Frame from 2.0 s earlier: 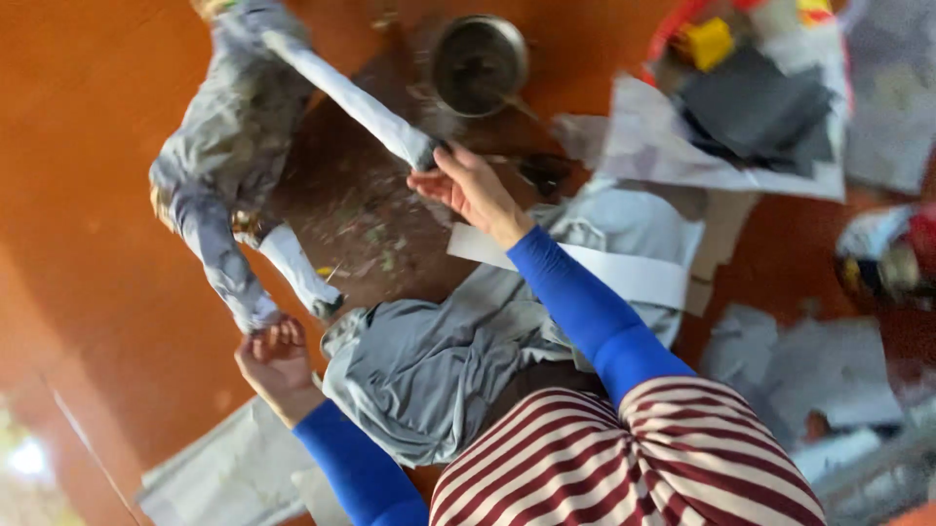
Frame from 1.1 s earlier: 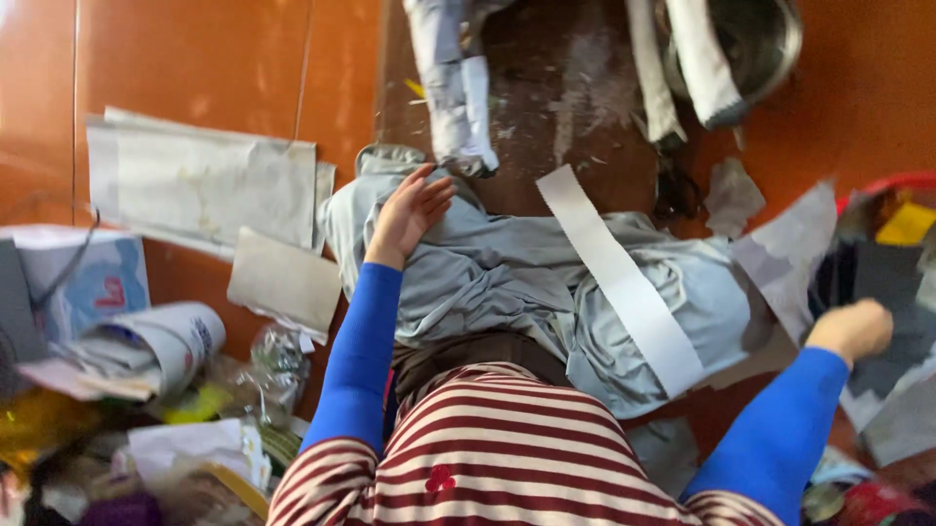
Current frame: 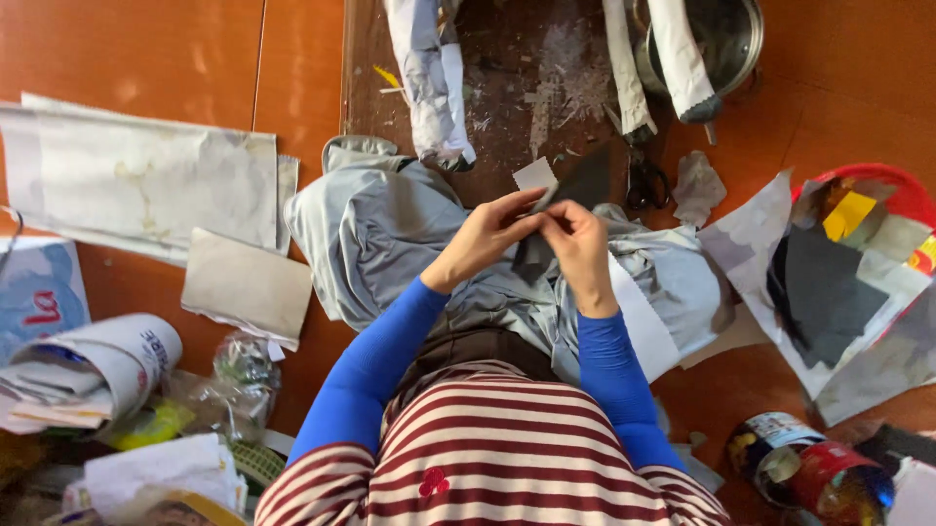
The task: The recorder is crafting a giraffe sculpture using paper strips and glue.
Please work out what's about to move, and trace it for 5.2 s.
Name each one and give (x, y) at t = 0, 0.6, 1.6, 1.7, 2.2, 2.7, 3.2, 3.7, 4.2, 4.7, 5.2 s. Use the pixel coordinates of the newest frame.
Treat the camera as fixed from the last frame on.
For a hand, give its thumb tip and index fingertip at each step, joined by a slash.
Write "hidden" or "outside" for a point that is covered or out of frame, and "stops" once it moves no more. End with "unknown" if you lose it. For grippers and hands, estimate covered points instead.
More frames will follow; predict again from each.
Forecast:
black paper sheet: (567, 202) (589, 201) (588, 190) (591, 185) (580, 173) (583, 171) (591, 166) (543, 196) (570, 185) (567, 195) (481, 195)
black paper sheet: hidden hidden hidden hidden hidden hidden hidden (576, 177) (722, 241) (847, 296) (847, 296)
left hand: (542, 225)/(547, 188) (526, 227)/(536, 202) (518, 218)/(530, 198) (517, 215)/(527, 193) (513, 207)/(523, 182) (512, 208)/(523, 183) (512, 204)/(524, 183) (514, 211)/(524, 186) (502, 204)/(514, 180) (534, 238)/(546, 204) (470, 201)/(466, 190)
right hand: (540, 214)/(542, 216) (538, 212)/(533, 214) (529, 224)/(532, 218) (527, 227)/(529, 220) (514, 240)/(519, 235) (516, 240)/(518, 232) (521, 239)/(525, 235) (538, 243)/(539, 247) (889, 359)/(888, 354) (613, 234)/(604, 206) (528, 180)/(516, 170)

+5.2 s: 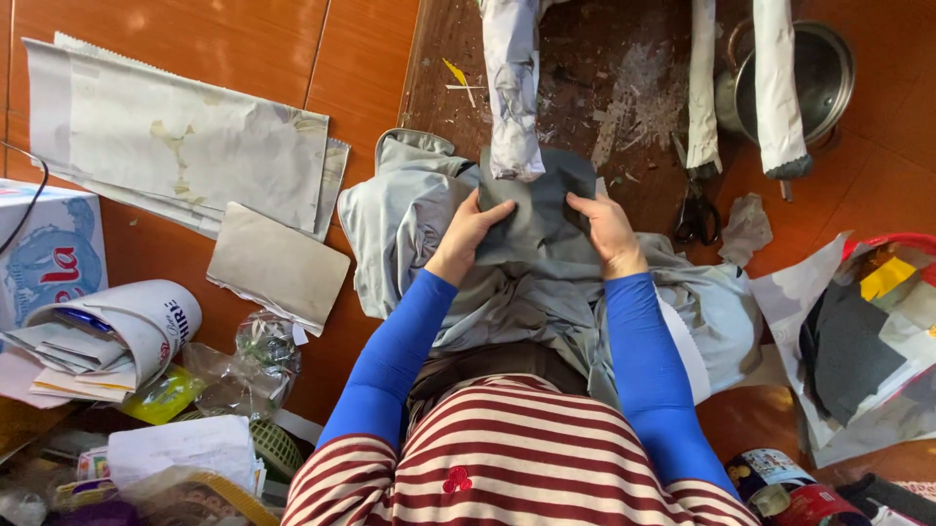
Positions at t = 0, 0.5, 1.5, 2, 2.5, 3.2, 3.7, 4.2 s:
black paper sheet: (537, 207) (531, 186) (510, 148) (522, 141) (524, 142) (556, 162) (536, 138) (529, 143)
left hand: (507, 202)/(502, 188) (479, 173)/(500, 169) (508, 166)/(509, 152) (514, 131)/(507, 113) (520, 124)/(512, 96) (533, 131)/(530, 111) (525, 128)/(532, 116) (527, 131)/(519, 106)
right hand: (575, 191)/(562, 179) (562, 177)/(562, 124) (533, 127)/(545, 130) (536, 121)/(546, 123) (534, 125)/(545, 126) (529, 178)/(528, 153) (534, 113)/(561, 85) (512, 112)/(523, 93)

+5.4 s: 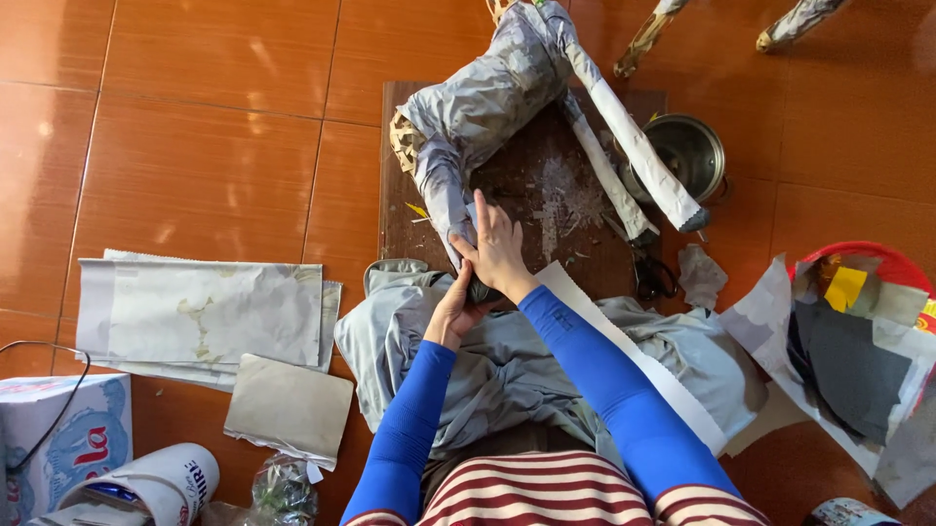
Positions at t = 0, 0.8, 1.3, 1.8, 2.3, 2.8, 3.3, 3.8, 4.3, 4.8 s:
paper-wrapped bamboo giraffe sculpture: (480, 99) (471, 128) (480, 129) (509, 90) (517, 90) (496, 97) (471, 132) (455, 152) stops
black paper sheet: (480, 278) (481, 269) (487, 263) (481, 254) (487, 264) (488, 269) (480, 277) (492, 280) stops
long white paper strip: (643, 351) (643, 351) (652, 336) (786, 182) (727, 233) (758, 235) (555, 267) (512, 244) (517, 226) (517, 220)
left hand: (464, 260)/(493, 260) (476, 256)/(486, 260) (471, 252)/(481, 252) (454, 245)/(471, 242) (459, 254)/(474, 253) (469, 252)/(484, 258) (466, 251)/(479, 243) (447, 262)/(455, 265) (457, 269)/(460, 271) (463, 267)/(456, 257)
right hand: (452, 240)/(479, 193) (561, 235)/(565, 218) (572, 285)/(583, 280) (726, 146)/(734, 145) (648, 162)/(650, 166) (722, 148)/(717, 121) (483, 262)/(464, 247) (491, 261)/(470, 242) (519, 251)/(517, 258) (513, 245)/(515, 246)

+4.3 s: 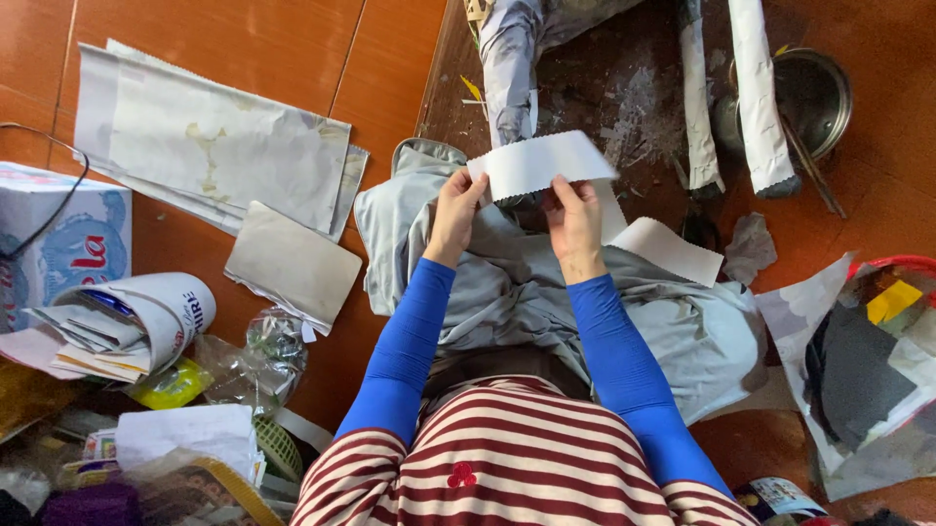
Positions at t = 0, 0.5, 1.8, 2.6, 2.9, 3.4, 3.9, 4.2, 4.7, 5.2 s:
paper-wrapped bamboo giraffe sculpture: (526, 22) (526, 22) (526, 22) outside outside outside outside stops
long white paper strip: (578, 164) (576, 163) (611, 205) (441, 140) (541, 9) (608, 143) (602, 141) (593, 156) (594, 175) (436, 4)
left hand: (484, 175)/(487, 177) (492, 178)/(487, 162) (493, 168)/(512, 160) (429, 134)/(444, 127) (585, 131)/(610, 89) (542, 172)/(532, 148) (546, 182)/(522, 151) (541, 181)/(524, 152) (538, 188)/(497, 140) (494, 47)/(478, 3)
right hand: (561, 177)/(557, 184) (559, 172)/(561, 172) (500, 163)/(498, 156) (502, 159)/(516, 136) (506, 181)/(541, 136) (551, 148)/(544, 150) (604, 162)/(594, 162) (500, 140)/(528, 156) (512, 131)/(503, 139) (498, 170)/(538, 116)

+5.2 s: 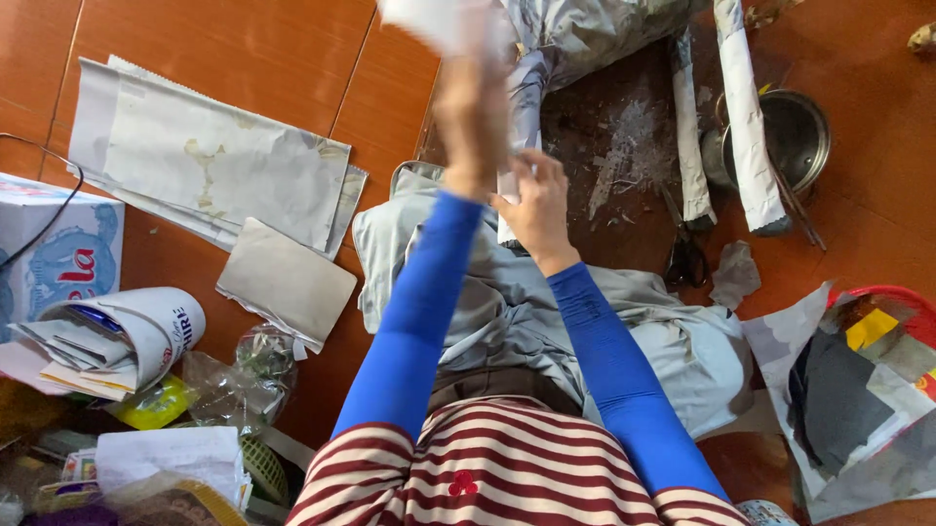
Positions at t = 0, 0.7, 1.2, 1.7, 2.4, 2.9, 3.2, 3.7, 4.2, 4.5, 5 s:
paper-wrapped bamboo giraffe sculpture: (585, 29) (591, 27) (587, 24) (591, 16) (597, 9) (596, 13) (586, 2) (585, 5) (599, 4) (603, 7) (609, 16)
long white paper strip: (446, 29) (560, 155) (565, 147) (486, 150) (581, 91) (569, 115) (540, 123) (516, 149) (522, 163) (525, 164) (528, 177)
left hand: (497, 70)/(484, 28) (535, 175)/(520, 158) (535, 177)/(505, 141) (480, 147)/(427, 110) (562, 102)/(548, 23) (544, 142)/(538, 125) (540, 141)/(505, 115) (536, 147)/(499, 112) (489, 126)/(490, 111) (491, 111)/(494, 93) (501, 107)/(508, 101)
right hand: (497, 187)/(538, 136) (554, 166)/(550, 167) (511, 144)/(527, 158) (520, 122)/(502, 135) (540, 115)/(537, 144) (558, 118)/(552, 123) (591, 126)/(607, 112) (513, 87)/(502, 103) (520, 93)/(503, 105) (522, 92)/(506, 106) (528, 102)/(512, 116)

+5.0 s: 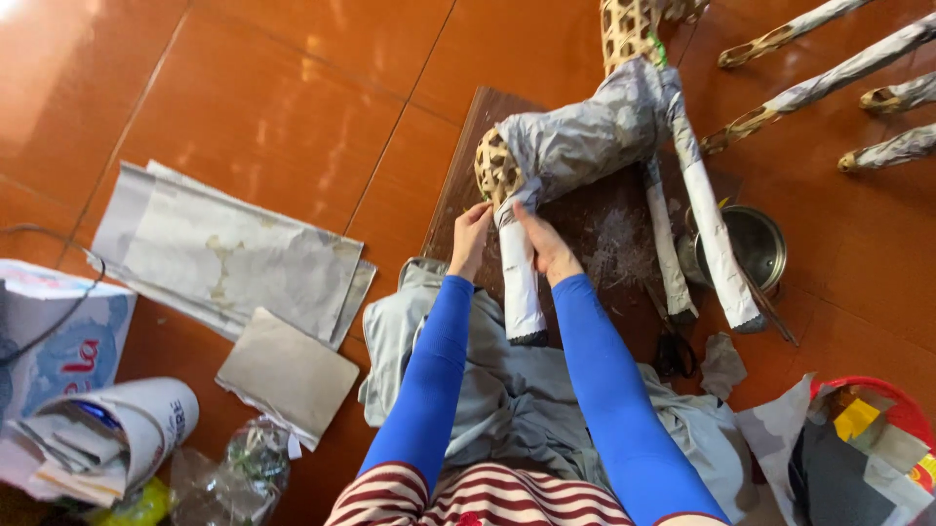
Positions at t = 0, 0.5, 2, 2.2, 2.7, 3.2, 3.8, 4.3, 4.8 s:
paper-wrapped bamboo giraffe sculpture: (578, 142) (578, 142) (600, 131) (617, 122) (546, 41) (577, 64) (612, 170) stops
black paper sheet: (528, 338) (524, 340) (566, 320) (571, 309) (568, 315) (568, 327) (519, 315) stops
long white paper strip: (518, 266) (516, 269) (557, 226) (567, 216) (575, 226) (588, 226) (553, 255) stops
left hand: (492, 208)/(497, 203) (486, 198)/(482, 185) (482, 193)/(458, 166) (493, 253)/(516, 228) (481, 240)/(473, 187) (424, 208)/(463, 185) (514, 422)/(512, 429) (544, 397)/(545, 395) (517, 514)/(523, 494)
right hand: (517, 204)/(502, 215) (516, 273)/(508, 256) (579, 226)/(539, 217) (597, 206)/(546, 195) (599, 279)/(562, 217) (591, 295)/(577, 223) (615, 358)/(613, 346) outside outside

